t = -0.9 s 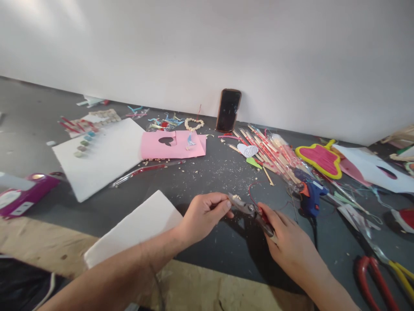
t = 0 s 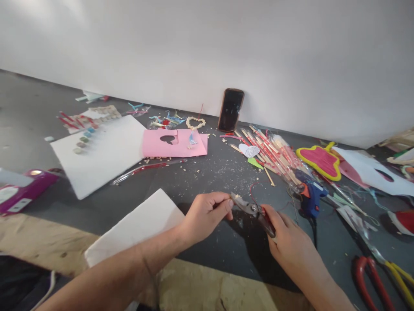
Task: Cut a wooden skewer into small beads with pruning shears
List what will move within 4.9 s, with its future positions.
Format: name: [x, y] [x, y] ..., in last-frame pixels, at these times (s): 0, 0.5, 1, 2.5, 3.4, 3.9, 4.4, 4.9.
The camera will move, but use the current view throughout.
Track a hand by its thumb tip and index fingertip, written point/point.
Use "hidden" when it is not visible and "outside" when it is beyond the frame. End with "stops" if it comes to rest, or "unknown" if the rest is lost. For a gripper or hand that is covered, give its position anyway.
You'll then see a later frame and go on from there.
right hand: [274, 230]/[261, 207] [276, 231]/[260, 201] [276, 234]/[257, 208] [275, 231]/[258, 201] [272, 235]/[254, 206] [273, 233]/[255, 203] [274, 236]/[253, 205] [281, 247]/[257, 207]

